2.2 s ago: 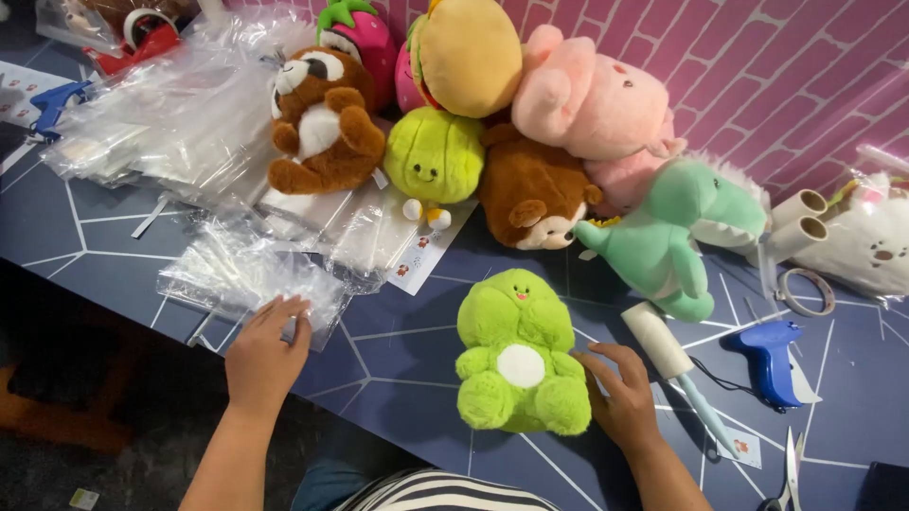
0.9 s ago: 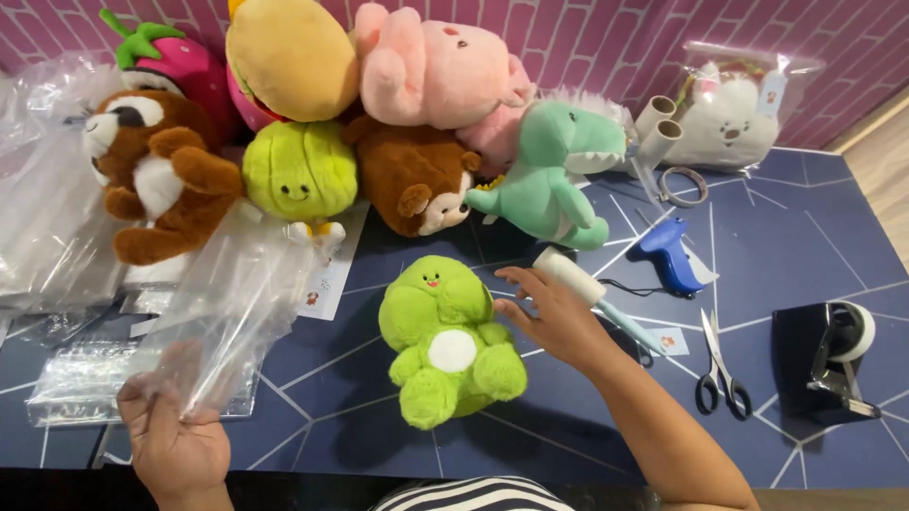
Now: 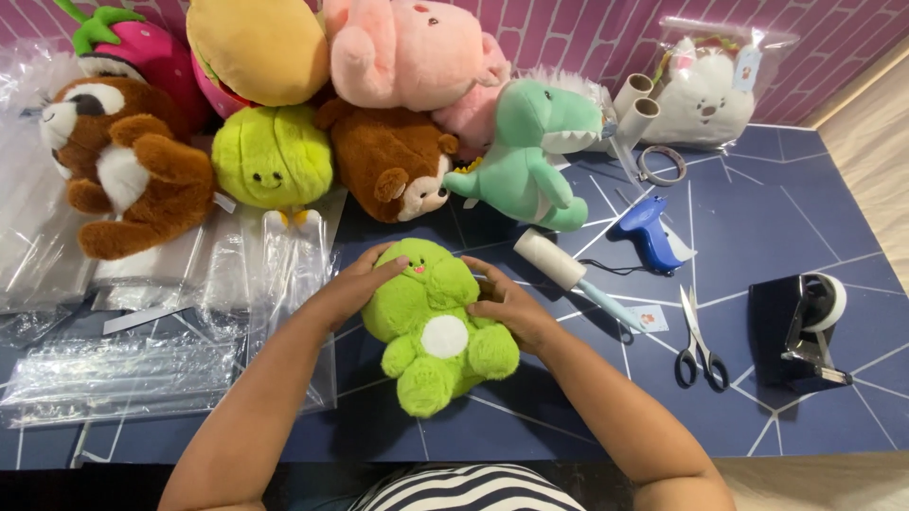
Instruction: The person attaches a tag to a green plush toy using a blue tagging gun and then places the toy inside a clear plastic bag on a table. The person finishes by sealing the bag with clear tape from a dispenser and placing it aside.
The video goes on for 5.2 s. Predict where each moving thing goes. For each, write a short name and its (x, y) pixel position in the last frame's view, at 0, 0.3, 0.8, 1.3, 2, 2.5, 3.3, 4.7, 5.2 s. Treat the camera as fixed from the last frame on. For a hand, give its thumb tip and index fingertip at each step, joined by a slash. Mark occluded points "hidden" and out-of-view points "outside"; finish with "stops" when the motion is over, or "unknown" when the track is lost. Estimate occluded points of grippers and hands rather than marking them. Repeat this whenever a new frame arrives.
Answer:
green plush toy with white belly: (433, 322) (442, 284) (441, 294) (439, 298) (436, 297) (447, 302) (435, 313) stops
blue tagging gun: (649, 233) (649, 233) (649, 233) (649, 233) (649, 233) (649, 233) (644, 231) hidden (628, 226)
left hand: (415, 258)/(401, 246) (424, 281)/(411, 213) (455, 250)/(451, 215) (438, 268)/(439, 227) (409, 248)/(413, 222) (409, 250)/(427, 230) (442, 259)/(427, 232) (440, 283)/(426, 243) (445, 295)/(439, 241)
right hand: (466, 313)/(463, 261) (487, 301)/(493, 247) (474, 311)/(485, 251) (476, 312)/(485, 262) (480, 311)/(490, 262) (532, 285)/(504, 270) (639, 252)/(672, 225) (601, 134)/(604, 135) (656, 127)/(654, 103)

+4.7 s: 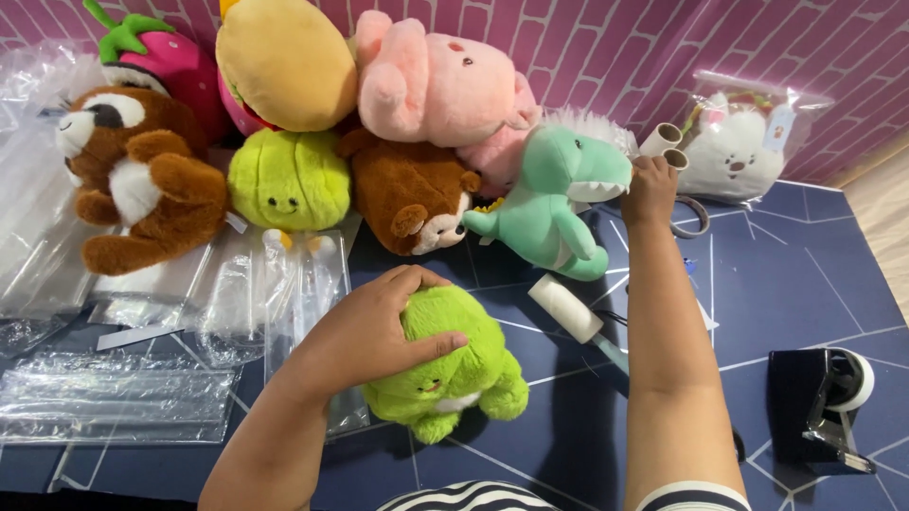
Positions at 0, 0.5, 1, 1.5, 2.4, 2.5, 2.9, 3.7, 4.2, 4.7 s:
green plush toy with white belly: (445, 362) (447, 364) (456, 377) (465, 376) (472, 371) stops
blue tagging gun: hidden (668, 301) (668, 301) (668, 301) (726, 316) (667, 351) (589, 370) (573, 377) (580, 379) (560, 378)
pale blue paper tag with bear picture: hidden (662, 189) (494, 346) (492, 341) (504, 339) (504, 343) (507, 340) (518, 341) (518, 341) (507, 337)
left hand: (460, 339)/(447, 290) (464, 352)/(460, 287) (486, 359)/(476, 293) (484, 341)/(473, 298) (501, 346)/(476, 300) (496, 345)/(476, 299) (498, 343)/(479, 300) (511, 343)/(509, 315) (487, 338)/(482, 298) (484, 325)/(481, 306)
right hand: (627, 174)/(629, 176) (693, 185)/(695, 161) (486, 324)/(489, 308) (649, 262)/(659, 246) (685, 329)/(686, 271) (627, 360)/(609, 334) (568, 383)/(553, 352) (547, 378)/(548, 329) (554, 385)/(548, 340) (537, 386)/(538, 337)

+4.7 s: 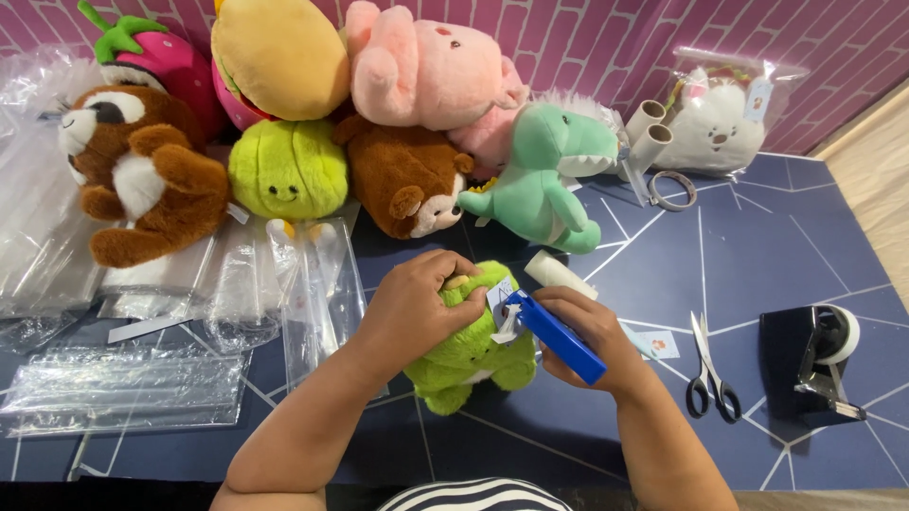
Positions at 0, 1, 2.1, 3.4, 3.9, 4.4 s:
blue tagging gun: (554, 336) (557, 333) (542, 338) (530, 333) stops
left hand: (479, 294)/(476, 278) (495, 293)/(498, 283) (488, 313)/(458, 273) (489, 319)/(489, 278) stops
right hand: (534, 353)/(533, 306) (531, 351)/(529, 309) (518, 340)/(516, 310) (510, 338)/(514, 305) (516, 327)/(519, 313) (518, 330)/(526, 323)

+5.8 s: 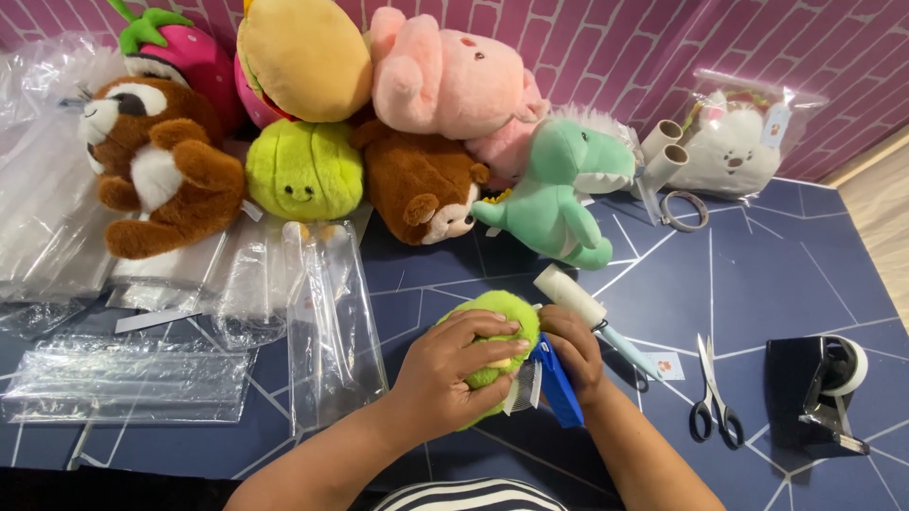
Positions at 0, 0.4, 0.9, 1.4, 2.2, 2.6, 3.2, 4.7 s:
green plush toy with white belly: (486, 355) (484, 356) (485, 357) (476, 354) (476, 348) (464, 341) (477, 338) (468, 322)
blue tagging gun: (554, 380) (553, 381) (549, 384) (545, 375) (558, 356) (588, 339) (682, 270) (692, 309)
pale blue paper tag with bear picture: hidden hidden hidden hidden (498, 338) (470, 308) (520, 310) (510, 276)
left hand: (513, 369)/(526, 348) (512, 368)/(519, 351) (513, 368)/(520, 352) (507, 354)/(501, 335) (483, 323)/(467, 320) (451, 297)/(458, 271) (478, 371)/(457, 257) (444, 300)/(437, 249)
right hand: (534, 369)/(538, 338) (528, 371)/(534, 340) (535, 363)/(537, 346) (521, 376)/(529, 333) (539, 369)/(531, 339) (555, 343)/(539, 327) (667, 290)/(703, 271) (517, 301)/(504, 301)

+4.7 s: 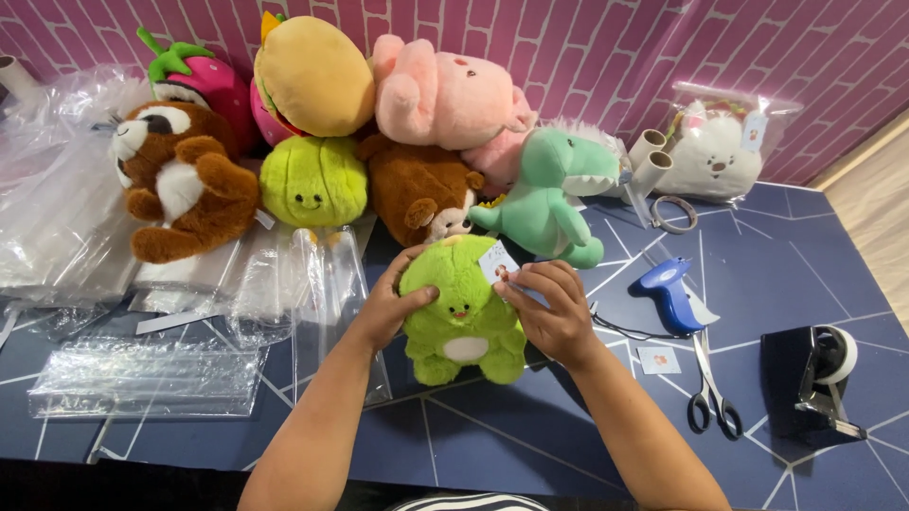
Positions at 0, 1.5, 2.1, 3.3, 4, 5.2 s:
green plush toy with white belly: (463, 312) (475, 325) (484, 340) (535, 280) (547, 277) (549, 272)
pale blue paper tag with bear picture: (500, 267) (520, 299) (543, 310) (605, 256) (617, 257) hidden
clear plastic bag: (332, 312) (332, 312) (332, 312) (303, 433) (366, 402) (366, 402)
left hand: (441, 293)/(433, 248) (476, 363)/(438, 261) (465, 365)/(432, 288) (233, 393)/(245, 386) (377, 320)/(383, 269) (213, 469)/(205, 471)
right hand: (508, 290)/(495, 290) (547, 357)/(587, 291) (476, 363)/(491, 285) (543, 301)/(551, 268) (550, 288)/(562, 265) (563, 292)/(560, 255)

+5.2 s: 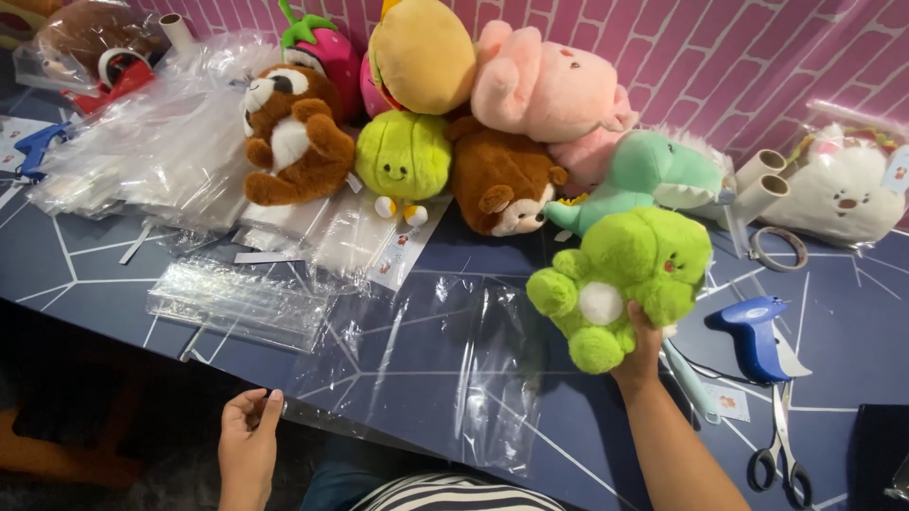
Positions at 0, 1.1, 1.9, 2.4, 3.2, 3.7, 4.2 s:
clear plastic bag: (419, 369) (211, 275) (407, 364) (430, 365) stops
left hand: (277, 393)/(270, 393) (333, 431)/(352, 422) (520, 361)/(528, 360) (523, 327)/(520, 324) (529, 330)/(531, 319) (526, 320)/(527, 319) (516, 326)/(519, 323)
right hand: (633, 305)/(637, 267) (638, 287)/(637, 269) (638, 298)/(649, 286) (629, 296)/(646, 291) stops

